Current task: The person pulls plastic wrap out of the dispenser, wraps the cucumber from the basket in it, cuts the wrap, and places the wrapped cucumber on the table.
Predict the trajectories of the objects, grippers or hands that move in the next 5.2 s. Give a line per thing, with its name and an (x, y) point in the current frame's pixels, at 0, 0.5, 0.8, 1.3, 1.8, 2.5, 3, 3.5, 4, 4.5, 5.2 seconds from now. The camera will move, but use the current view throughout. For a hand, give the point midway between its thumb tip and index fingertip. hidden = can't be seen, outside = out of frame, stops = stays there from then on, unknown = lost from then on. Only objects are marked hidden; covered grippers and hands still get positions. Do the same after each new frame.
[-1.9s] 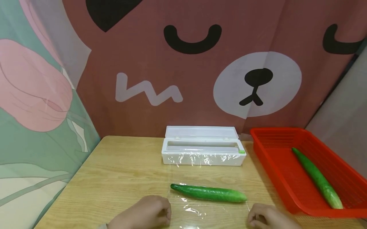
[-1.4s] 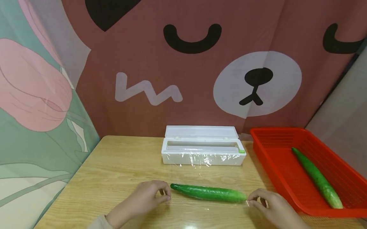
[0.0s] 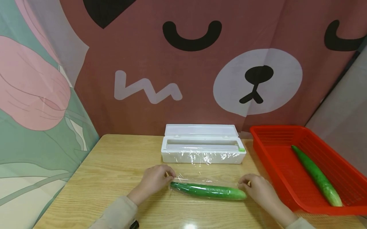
green cucumber: (209, 191) (208, 190) (208, 188) (207, 188) (207, 186) (207, 183) (207, 181) (206, 178) (207, 179) (207, 176) (206, 170)
clear plastic wrap sheet: (206, 181) (206, 180) (205, 176) (205, 176) (205, 174) (205, 172) (205, 171) (205, 170) (205, 170) (205, 169) (205, 165)
right hand: (241, 186) (241, 188) (243, 185) (238, 187) (238, 183) (238, 182) (238, 178) (237, 175) (239, 177) (237, 176) (236, 170)

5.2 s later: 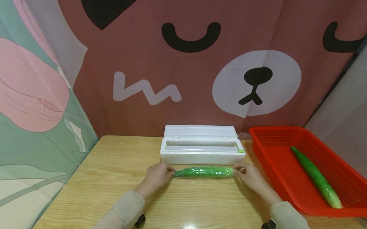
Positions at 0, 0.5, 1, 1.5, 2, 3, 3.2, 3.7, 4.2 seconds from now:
green cucumber: (204, 172) (215, 168) stops
left hand: (176, 173) (177, 171) (181, 168) (188, 164) (203, 158) (236, 149) (239, 149) (245, 150) (244, 151)
right hand: (235, 171) (241, 162) (244, 152) (240, 151) stops

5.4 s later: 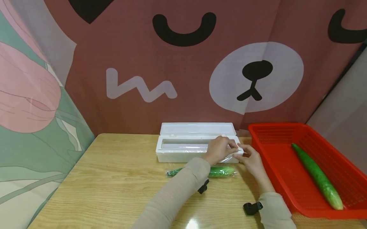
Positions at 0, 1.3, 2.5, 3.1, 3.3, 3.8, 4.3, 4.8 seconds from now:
left hand: (240, 150) (236, 150) (235, 150) (233, 150) (232, 150) (231, 151) (228, 151) (225, 150)

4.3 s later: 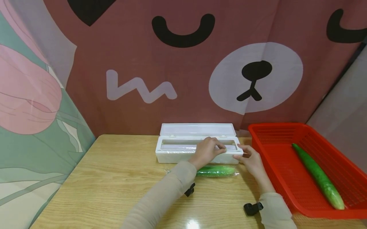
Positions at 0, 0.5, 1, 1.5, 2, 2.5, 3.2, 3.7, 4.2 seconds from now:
small green cutter slider: (225, 151) (221, 151) (218, 151) (211, 151) (204, 151) (203, 151) (201, 151) (200, 151) (194, 151)
left hand: (228, 151) (225, 151) (222, 151) (214, 151) (207, 150) (206, 150) (204, 151) (203, 151) (197, 150)

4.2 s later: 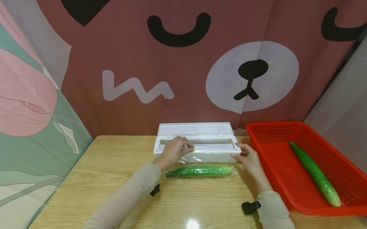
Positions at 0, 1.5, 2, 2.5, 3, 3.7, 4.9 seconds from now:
small green cutter slider: (192, 151) (164, 151) (162, 151) (161, 151) (158, 151) stops
left hand: (195, 150) (167, 151) (165, 151) (163, 151) (161, 151) (164, 153) (162, 164)
right hand: (237, 149) (237, 149) (237, 150) (237, 149) (237, 150) (236, 149) (237, 164)

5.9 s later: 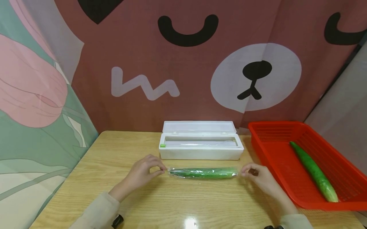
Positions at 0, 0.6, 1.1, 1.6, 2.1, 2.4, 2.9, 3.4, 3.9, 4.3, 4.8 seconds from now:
left hand: (166, 172) (166, 184) (168, 190) (168, 192) (168, 193) (170, 180) (177, 175) (176, 172) stops
right hand: (243, 174) (242, 183) (241, 187) (241, 189) (243, 186) (240, 176) (232, 173) (233, 171) stops

